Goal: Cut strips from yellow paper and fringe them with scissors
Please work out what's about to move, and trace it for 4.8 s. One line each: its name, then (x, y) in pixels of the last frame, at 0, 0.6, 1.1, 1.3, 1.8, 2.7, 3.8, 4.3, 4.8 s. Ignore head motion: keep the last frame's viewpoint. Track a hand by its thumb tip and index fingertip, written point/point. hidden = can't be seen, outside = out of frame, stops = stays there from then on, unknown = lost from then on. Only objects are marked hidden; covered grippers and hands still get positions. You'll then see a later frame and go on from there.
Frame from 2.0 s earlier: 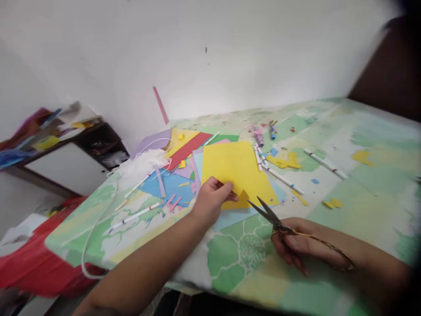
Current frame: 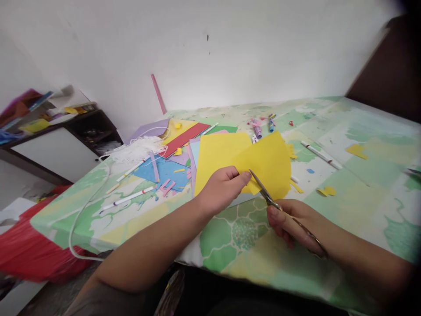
gold-handled scissors: (270, 201) (267, 202) (267, 200) (267, 199) (268, 203) (267, 206) (238, 164) (293, 168) (339, 172)
yellow paper sheet with cut edges: (266, 165) (262, 162) (245, 165) (247, 170) (249, 172) (252, 171) (222, 178) (305, 177) (372, 177)
small yellow paper strip: hidden hidden hidden hidden hidden hidden (198, 150) (206, 159) (230, 173)
left hand: (252, 172)/(241, 187) (248, 171)/(239, 189) (247, 170)/(238, 188) (249, 174)/(239, 189) (253, 181)/(241, 193) (252, 181)/(239, 195) (207, 158)/(200, 172) (211, 159)/(205, 160) (239, 164)/(233, 167)
right hand: (265, 208)/(279, 231) (258, 218)/(275, 230) (264, 211)/(274, 227) (266, 205)/(272, 231) (264, 211)/(274, 231) (263, 218)/(271, 232) (222, 183)/(233, 174) unknown

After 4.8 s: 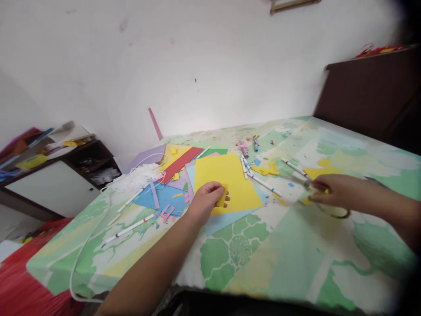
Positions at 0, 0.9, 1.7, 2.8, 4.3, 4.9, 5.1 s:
gold-handled scissors: (310, 185) (265, 206) (263, 210) stops
small yellow paper strip: (222, 195) (247, 191) (250, 208) (252, 207) (251, 206) stops
left hand: (228, 187)/(224, 189) (252, 196)/(252, 202) (251, 207)/(253, 214) (253, 209)/(253, 214) (254, 207)/(253, 217) (254, 206)/(254, 213) (251, 205)/(252, 212)
right hand: (310, 191)/(321, 193) (257, 223)/(270, 216) (260, 226)/(267, 216) (263, 223)/(275, 221) (263, 226)/(272, 223) (262, 224)/(276, 220) (263, 226)/(276, 222)

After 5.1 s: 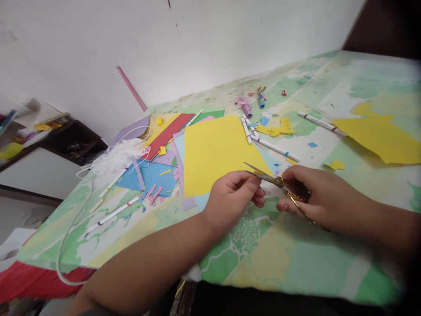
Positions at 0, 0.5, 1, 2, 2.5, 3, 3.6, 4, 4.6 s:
gold-handled scissors: (280, 183) (278, 184) (279, 184) (281, 179) (279, 182) (279, 180) (311, 122) (228, 113) (239, 109)
small yellow paper strip: (257, 176) (255, 174) (259, 176) (254, 169) (257, 172) (249, 173) hidden hidden hidden
right hand: (275, 203)/(293, 195) (273, 205)/(289, 195) (273, 207)/(286, 194) (274, 197)/(293, 192) (272, 198)/(293, 193) (271, 198)/(293, 193) (269, 146)/(298, 146) (190, 129)/(228, 138) (213, 113)/(236, 127)

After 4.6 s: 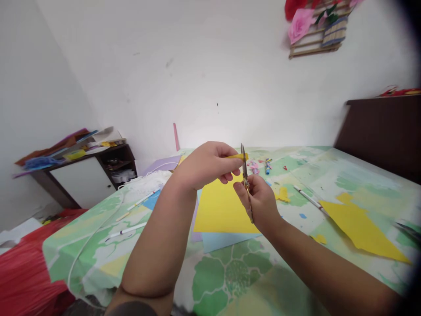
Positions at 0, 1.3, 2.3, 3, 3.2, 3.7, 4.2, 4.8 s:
gold-handled scissors: (246, 183) (256, 178) stops
left hand: (242, 163)/(238, 169) (251, 150)/(248, 158) (252, 153)/(249, 158) (249, 151)/(245, 159) (247, 150)/(243, 158) (249, 153)/(246, 162) stops
right hand: (233, 182)/(244, 190) (241, 178)/(251, 184) (241, 178)/(250, 184) (241, 180)/(251, 185) (238, 183)/(249, 186) (239, 183)/(248, 185) (239, 181)/(252, 187) (240, 180)/(252, 186)

